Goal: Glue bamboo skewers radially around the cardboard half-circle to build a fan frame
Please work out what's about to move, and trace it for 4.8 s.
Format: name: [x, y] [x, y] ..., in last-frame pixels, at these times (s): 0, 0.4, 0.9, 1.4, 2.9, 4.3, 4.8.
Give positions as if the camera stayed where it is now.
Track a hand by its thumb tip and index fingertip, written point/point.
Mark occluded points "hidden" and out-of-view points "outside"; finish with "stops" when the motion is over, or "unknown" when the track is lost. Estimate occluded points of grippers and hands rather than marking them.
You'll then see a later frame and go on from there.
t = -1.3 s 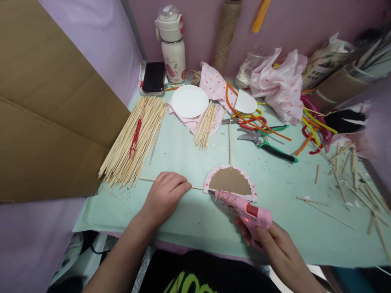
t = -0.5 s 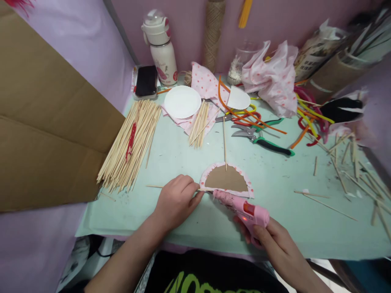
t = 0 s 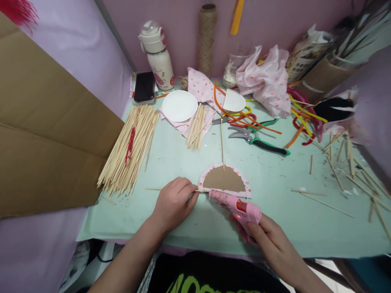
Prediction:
pink hot glue gun: [238, 211] [239, 210] [232, 212] [230, 213] [235, 215] hidden hidden
bamboo skewer: [177, 190] [172, 196] [162, 191] [163, 192] [165, 192] [171, 190] [173, 191]
left hand: [196, 190]/[198, 192] [192, 200]/[196, 197] [174, 193]/[182, 196] [175, 192]/[182, 196] [180, 193]/[183, 194] [182, 192]/[191, 191] [185, 192]/[194, 191]
right hand: [244, 218]/[245, 234] [244, 218]/[232, 221] [237, 222]/[227, 220] [235, 222]/[230, 227] [242, 227]/[239, 232] unknown

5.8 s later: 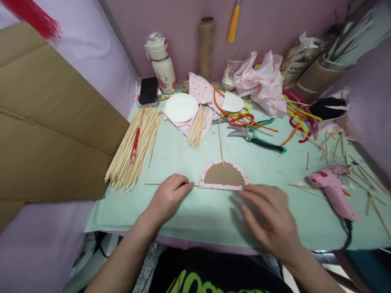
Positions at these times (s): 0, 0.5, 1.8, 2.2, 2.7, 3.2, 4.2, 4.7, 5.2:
right hand: [247, 203]/[241, 193] [219, 204]/[209, 190] [219, 202]/[212, 194] [220, 201]/[212, 194] [220, 201]/[212, 194] [226, 189]/[217, 183] stops

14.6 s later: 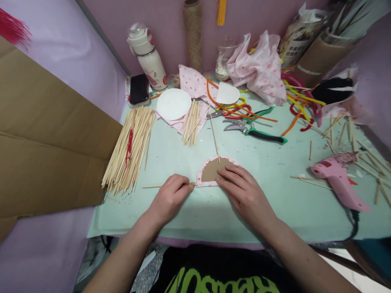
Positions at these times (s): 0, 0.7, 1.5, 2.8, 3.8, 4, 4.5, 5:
left hand: [192, 186]/[192, 190] [192, 186]/[192, 190] [191, 187]/[192, 190] [191, 187]/[193, 189] [181, 182]/[190, 173] [179, 154]/[181, 150] [203, 127]/[197, 120] [201, 123]/[198, 128]
right hand: [225, 185]/[215, 181] [226, 185]/[213, 181] [226, 185]/[214, 181] [226, 185]/[216, 180] [226, 185]/[216, 182] [227, 186]/[218, 182] [244, 190]/[233, 184] [337, 188]/[338, 176]

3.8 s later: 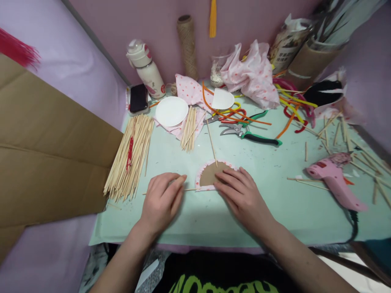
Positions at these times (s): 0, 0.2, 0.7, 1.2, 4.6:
pink hot glue gun: [334, 180] [334, 180] [334, 180] [334, 177] [286, 205]
bamboo skewer: hidden hidden hidden [190, 135] [255, 223]
left hand: [179, 187]/[187, 178] [176, 160]/[178, 156] [199, 132]/[194, 126] [195, 130]/[193, 135] [227, 208]/[230, 213]
right hand: [223, 189]/[213, 186] [224, 190]/[215, 186] [240, 194]/[229, 188] [331, 189]/[331, 177] [290, 214]/[270, 205]

